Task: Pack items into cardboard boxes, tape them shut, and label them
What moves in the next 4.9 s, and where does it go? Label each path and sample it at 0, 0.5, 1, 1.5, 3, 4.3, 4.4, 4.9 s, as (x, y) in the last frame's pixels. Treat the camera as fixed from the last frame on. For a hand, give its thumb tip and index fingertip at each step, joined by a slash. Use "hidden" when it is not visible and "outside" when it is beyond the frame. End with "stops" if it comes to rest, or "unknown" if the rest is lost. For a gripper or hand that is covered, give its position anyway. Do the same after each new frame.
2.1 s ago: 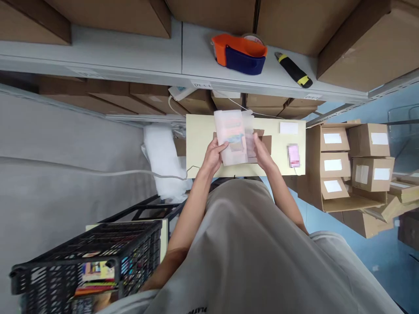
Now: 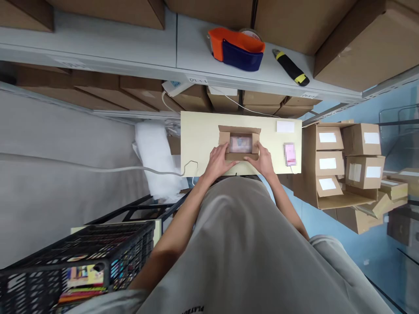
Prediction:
orange and blue tape dispenser: (237, 49) (237, 49) (237, 49) (237, 49) (231, 112) (243, 145) (240, 147) (238, 150)
left hand: (234, 160)/(228, 142) (231, 144)/(222, 125) (224, 146)/(227, 141) (222, 144)/(225, 140) (222, 134)/(224, 128) (223, 156)/(228, 147) (222, 157)/(228, 148) (217, 146)/(219, 146)
right hand: (248, 155)/(255, 141) (253, 146)/(257, 135) (252, 147)/(252, 140) (253, 147)/(253, 141) (228, 125)/(235, 120) (239, 158)/(238, 151) (238, 160)/(237, 152) (241, 162)/(243, 155)

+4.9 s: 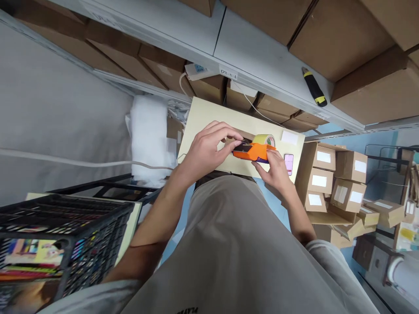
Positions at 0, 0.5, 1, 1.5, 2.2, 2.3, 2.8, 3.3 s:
orange and blue tape dispenser: (255, 150) (244, 152) (257, 148) (251, 141) (251, 143) (251, 143) (277, 151) (276, 155)
left hand: (241, 141)/(240, 142) (230, 141)/(230, 142) (218, 130)/(216, 131) (220, 133)/(220, 134) (226, 137)/(224, 138) (230, 138)/(227, 139) (229, 138)/(226, 138) (227, 138)/(224, 138)
right hand: (251, 163)/(254, 156) (244, 165)/(250, 161) (258, 158)/(266, 157) (247, 142)/(259, 147) (246, 144)/(254, 148) (246, 144)/(254, 148) (268, 154)/(280, 158) (270, 157)/(278, 158)

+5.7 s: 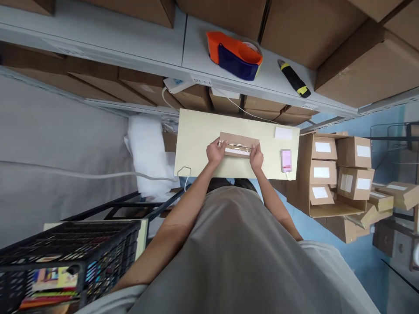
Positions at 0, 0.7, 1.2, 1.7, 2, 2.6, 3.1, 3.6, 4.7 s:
small cardboard box: (238, 146) (231, 131) (224, 146) (216, 143) stops
orange and blue tape dispenser: (235, 56) (235, 56) (235, 56) (235, 56) (235, 54) (232, 141) (244, 169) (247, 176) (263, 169)
left hand: (228, 142)/(224, 141) (208, 140)/(210, 134) (202, 160)/(205, 156) (190, 141)/(193, 137) (186, 118)/(188, 112) (232, 168)/(230, 163) (245, 182)/(244, 180) (236, 180)/(231, 172) (227, 172)/(228, 173)
right hand: (252, 145)/(257, 143) (251, 145)/(251, 144) (239, 163)/(240, 161) (250, 140)/(249, 140) (239, 67)/(246, 62) (235, 152)/(235, 147) (244, 182)/(241, 176) (248, 183)/(246, 174) (264, 175)/(268, 172)

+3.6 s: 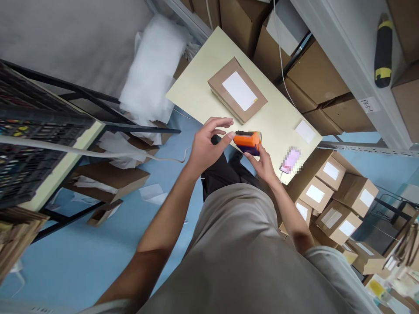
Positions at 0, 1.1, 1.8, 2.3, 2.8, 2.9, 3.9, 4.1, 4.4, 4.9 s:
small cardboard box: (238, 91) (238, 91) (238, 91) (238, 91) (242, 89) (243, 89) (246, 98) (248, 105) stops
orange and blue tape dispenser: (247, 142) (263, 154) (262, 138) (256, 140) (253, 143) (252, 143) (274, 127) (262, 132) (240, 134) (243, 141)
left hand: (235, 134)/(234, 123) (226, 128)/(225, 132) (227, 110)/(227, 112) (223, 110)/(216, 102) (247, 109)/(241, 98) (246, 109)/(240, 98) (243, 115)/(239, 105) (234, 116)/(235, 99) (241, 111)/(234, 94) (245, 111)/(235, 95)
right hand: (243, 152)/(245, 144) (261, 161)/(265, 161) (258, 145)/(263, 143) (254, 146)/(257, 146) (249, 149)/(252, 149) (248, 149)/(251, 149) (274, 134)/(276, 131) (266, 139)/(264, 136) (243, 140)/(241, 136) (239, 148)/(241, 144)

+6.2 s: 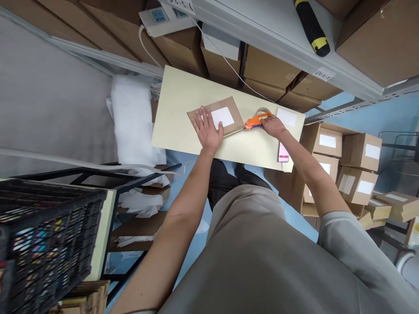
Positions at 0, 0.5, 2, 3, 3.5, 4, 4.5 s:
small cardboard box: (217, 120) (199, 119) (201, 123) (190, 118) (206, 124) (222, 115) (220, 115)
orange and blue tape dispenser: (258, 120) (224, 149) (247, 121) outside outside stops
left hand: (223, 121)/(209, 108) (228, 128)/(214, 112) (220, 136)/(221, 123) (190, 53)/(202, 52) (213, 141)/(210, 129) (227, 130)/(221, 118) (227, 131)/(221, 118)
right hand: (260, 126)/(262, 122) (221, 157)/(222, 157) (242, 125)/(252, 127) outside (231, 152)/(230, 149) (235, 138)/(233, 138) (235, 130)/(231, 130)

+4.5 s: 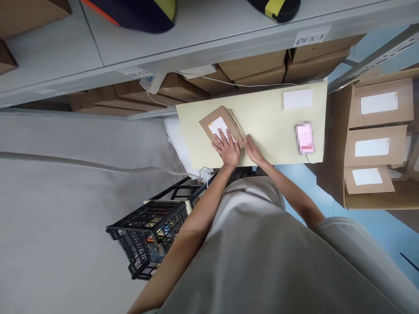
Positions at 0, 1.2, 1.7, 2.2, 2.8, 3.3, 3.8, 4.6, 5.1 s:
small cardboard box: (223, 130) (237, 133) (241, 138) (236, 128) (238, 130) (244, 133) (243, 130) (235, 129) (234, 129)
left hand: (236, 140)/(228, 129) (211, 126)/(218, 128) (228, 135)/(231, 137) (225, 143)/(224, 129) (228, 144)/(221, 132) (219, 139)/(222, 131) (223, 136)/(225, 133) (260, 123)/(256, 107) (270, 117)/(270, 101)
right hand: (242, 137)/(242, 134) (265, 132)/(265, 127) (259, 132)/(267, 127) (259, 138)/(260, 127) (256, 138)/(260, 128) (270, 130)/(268, 124) unknown

